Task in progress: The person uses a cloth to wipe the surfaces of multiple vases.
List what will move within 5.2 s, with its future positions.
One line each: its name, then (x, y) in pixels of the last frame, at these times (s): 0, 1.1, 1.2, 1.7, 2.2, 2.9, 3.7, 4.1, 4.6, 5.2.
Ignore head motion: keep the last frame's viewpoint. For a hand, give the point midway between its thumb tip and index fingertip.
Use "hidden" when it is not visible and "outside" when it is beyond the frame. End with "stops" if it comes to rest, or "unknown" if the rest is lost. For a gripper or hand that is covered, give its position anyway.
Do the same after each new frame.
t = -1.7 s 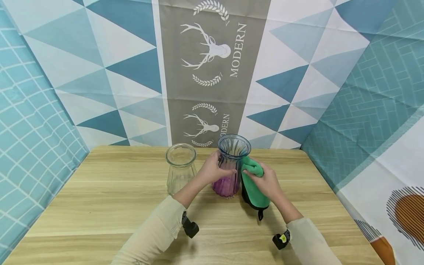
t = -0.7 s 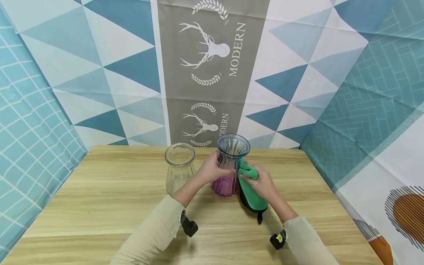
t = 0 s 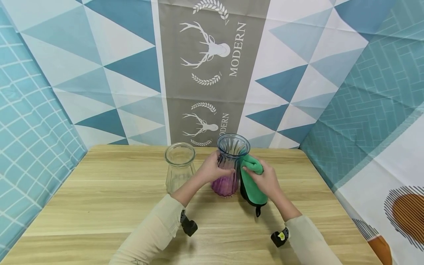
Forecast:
right hand: (243, 163) (239, 170) (239, 171) (242, 166) (243, 162) (240, 169) (240, 173) (243, 166) (243, 162) (241, 165)

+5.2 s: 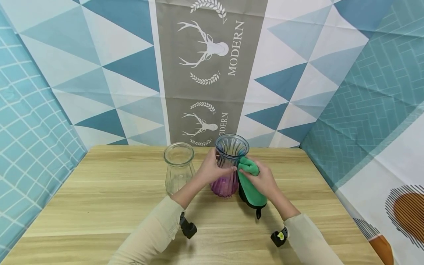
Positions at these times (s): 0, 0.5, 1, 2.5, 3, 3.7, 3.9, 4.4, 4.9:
right hand: (240, 164) (239, 172) (239, 173) (240, 169) (239, 175) (240, 173) (240, 170) (242, 164) (242, 165)

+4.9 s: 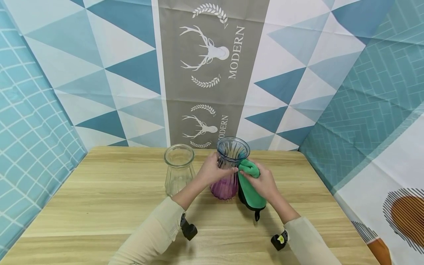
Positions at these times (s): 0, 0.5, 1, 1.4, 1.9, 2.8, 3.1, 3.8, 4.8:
right hand: (241, 167) (239, 173) (240, 177) (240, 172) (242, 166) (240, 175) (240, 177) (241, 171) (241, 173)

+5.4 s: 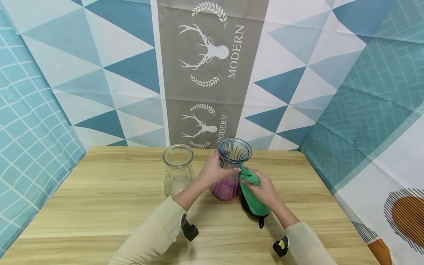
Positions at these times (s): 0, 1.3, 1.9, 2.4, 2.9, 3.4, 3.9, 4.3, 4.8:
green and black cloth: (253, 195) (253, 194) (254, 195) (253, 186) (253, 190) (254, 195) (254, 192) (253, 187) (253, 193)
right hand: (241, 175) (241, 173) (242, 175) (246, 165) (243, 169) (241, 178) (244, 171) (245, 166) (242, 172)

